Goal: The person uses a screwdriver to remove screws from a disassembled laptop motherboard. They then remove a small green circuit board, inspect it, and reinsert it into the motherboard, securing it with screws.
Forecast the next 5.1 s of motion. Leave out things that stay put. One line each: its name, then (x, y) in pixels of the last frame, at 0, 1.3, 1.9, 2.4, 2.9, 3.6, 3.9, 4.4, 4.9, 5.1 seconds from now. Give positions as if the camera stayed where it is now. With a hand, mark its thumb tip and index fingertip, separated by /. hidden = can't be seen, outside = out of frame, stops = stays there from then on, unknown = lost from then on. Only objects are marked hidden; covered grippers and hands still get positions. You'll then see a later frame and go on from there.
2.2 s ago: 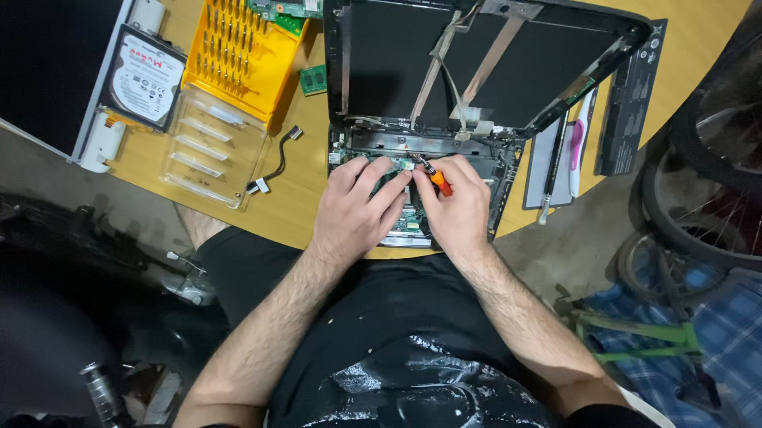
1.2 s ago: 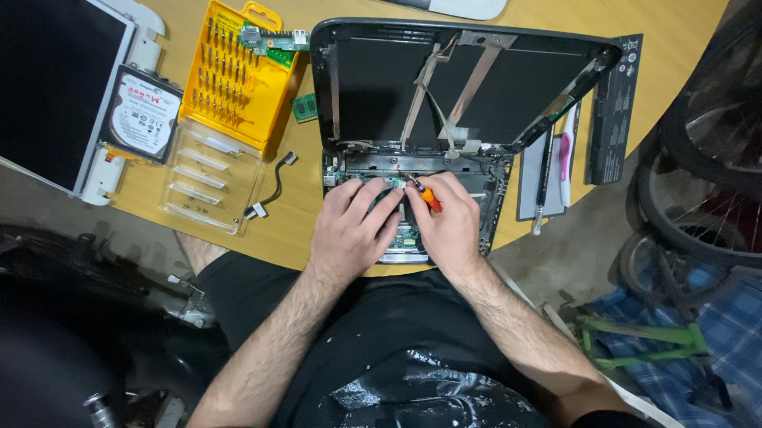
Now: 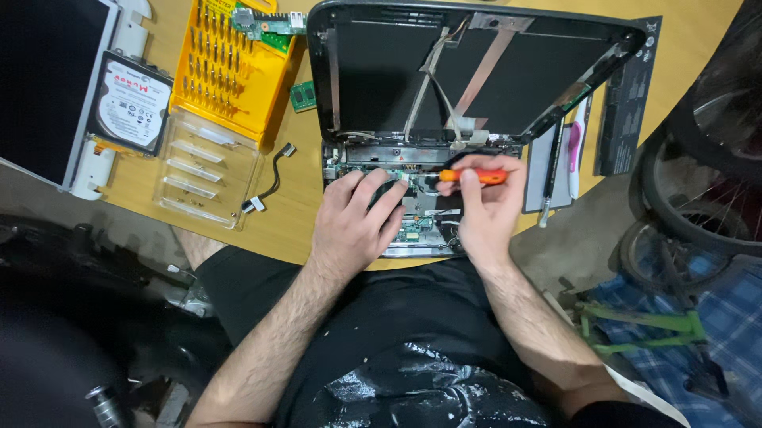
right hand: (466, 170)/(484, 162) (447, 171)/(474, 173) (447, 169)/(470, 172) stops

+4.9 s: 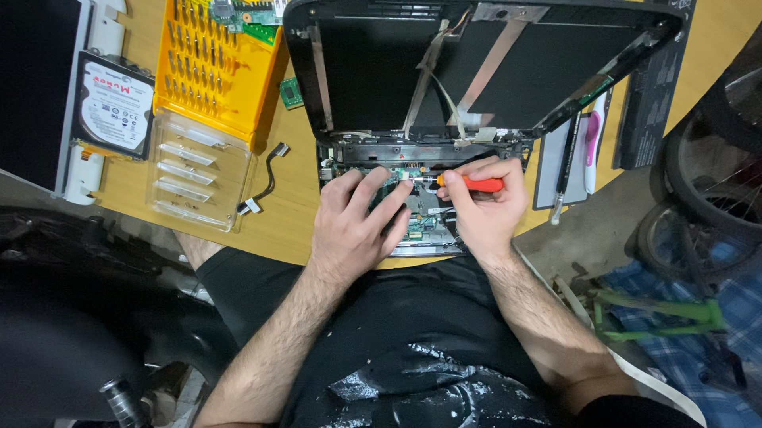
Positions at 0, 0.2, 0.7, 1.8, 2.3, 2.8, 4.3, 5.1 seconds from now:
orange-handled screwdriver: (463, 183) (462, 184) (487, 188) (450, 220) (436, 246) (464, 250) (417, 241) (442, 249)
left hand: (405, 205)/(410, 185) (406, 207)/(411, 185) (406, 209)/(406, 189) (317, 232)/(315, 227) (355, 230)/(361, 227) (358, 227)/(377, 227) (381, 261)/(379, 255) (355, 229)/(361, 246)
right hand: (451, 169)/(475, 175) (449, 170)/(474, 175) (470, 176)/(521, 158) (441, 230)/(434, 210) (421, 257)/(419, 235) (448, 257)/(445, 236) (395, 245)/(394, 243) (440, 240)/(432, 243)

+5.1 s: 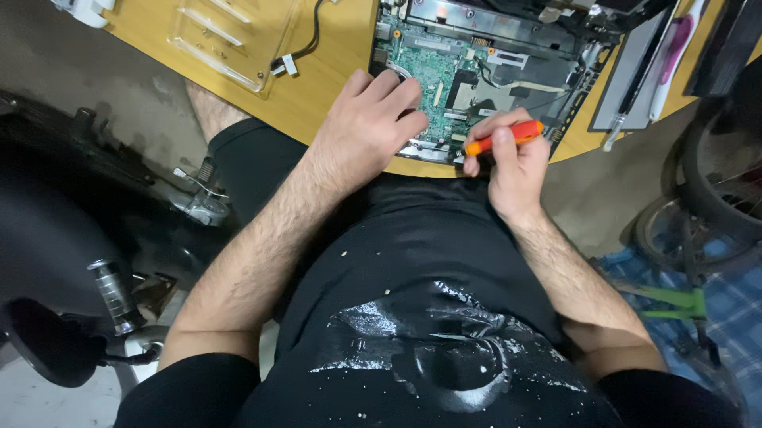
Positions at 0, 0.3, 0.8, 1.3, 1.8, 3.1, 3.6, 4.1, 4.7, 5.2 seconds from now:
orange-handled screwdriver: (495, 139) (492, 143) (471, 144) (471, 144) (475, 139) (480, 134) stops
left hand: (402, 104)/(408, 122) (401, 102)/(405, 124) (403, 103)/(402, 120) (407, 106)/(402, 123) (401, 101)/(403, 120) (415, 94)/(408, 111) (412, 94)/(408, 111) (426, 102)/(409, 112) (415, 101)/(408, 114) (423, 100)/(408, 115)
right hand: (499, 126)/(483, 135) (463, 137)/(479, 135) (446, 137)/(467, 137) (446, 136)/(467, 136) (449, 132)/(473, 131) (454, 129)/(478, 126) stops

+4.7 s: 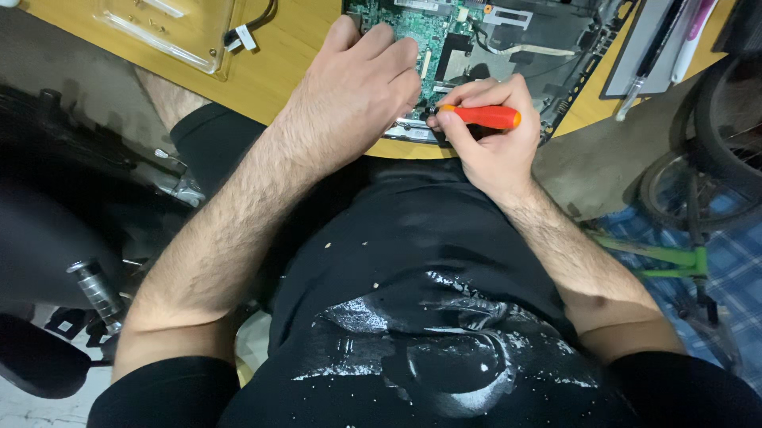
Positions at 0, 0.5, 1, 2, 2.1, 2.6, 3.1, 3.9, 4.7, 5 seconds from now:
left hand: (400, 74)/(392, 91) (408, 74)/(391, 93) (406, 80)/(392, 89) (401, 114)/(399, 113) (400, 127)/(404, 113) (416, 174)/(412, 112) (423, 187)/(414, 111) (424, 186)/(414, 113) stops

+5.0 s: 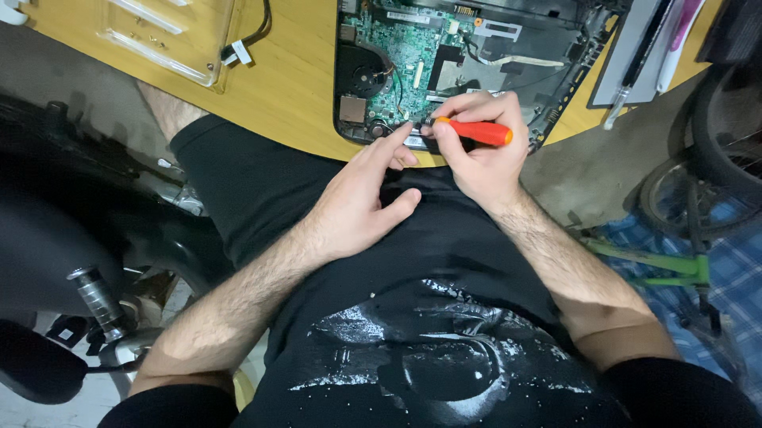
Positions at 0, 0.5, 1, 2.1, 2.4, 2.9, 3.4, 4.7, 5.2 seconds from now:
orange-handled screwdriver: (470, 130) (463, 130) (462, 132) (525, 143) (563, 150) (556, 156) (562, 184) (606, 103) (554, 147)
left hand: (413, 197)/(411, 127) (413, 196)/(406, 125) (411, 194)/(404, 124) (395, 131)/(400, 118) (403, 138)/(409, 121) (402, 139)/(417, 119) (360, 140)/(370, 133) (330, 108)/(327, 96) (327, 120)/(324, 103)
right hand: (433, 122)/(459, 121) (428, 123)/(456, 123) (428, 125)/(456, 123) (507, 130)/(522, 130) (545, 133)/(557, 137) (543, 144)/(533, 135) (527, 159)/(504, 187) (592, 98)/(577, 117) (529, 128)/(517, 144)

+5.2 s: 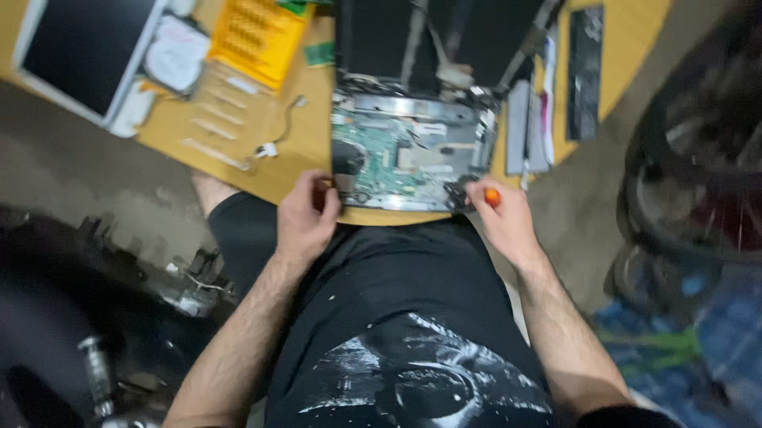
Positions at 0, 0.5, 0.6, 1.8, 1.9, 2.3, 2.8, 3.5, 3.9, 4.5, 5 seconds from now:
orange-handled screwdriver: (491, 197) (412, 209) (399, 210) (483, 212) (471, 218) (456, 204) (444, 198) (430, 191) stops
thin black wire with small connector: hidden hidden hidden (415, 207) (418, 210) (419, 201) (410, 196) (412, 184) stops
left hand: (330, 190)/(328, 177) (300, 168)/(290, 161) (286, 160)/(279, 144) (394, 216)/(390, 202) (404, 218)/(401, 204) (417, 213)/(412, 192) (407, 202)/(411, 190) (412, 198)/(404, 185) stops
right hand: (471, 187)/(466, 199) (386, 201)/(390, 216) (381, 199)/(370, 208) (449, 194)/(454, 188) (435, 205)/(437, 202) (430, 201)/(428, 198) (424, 196)/(420, 192) (424, 192)/(422, 181) stops

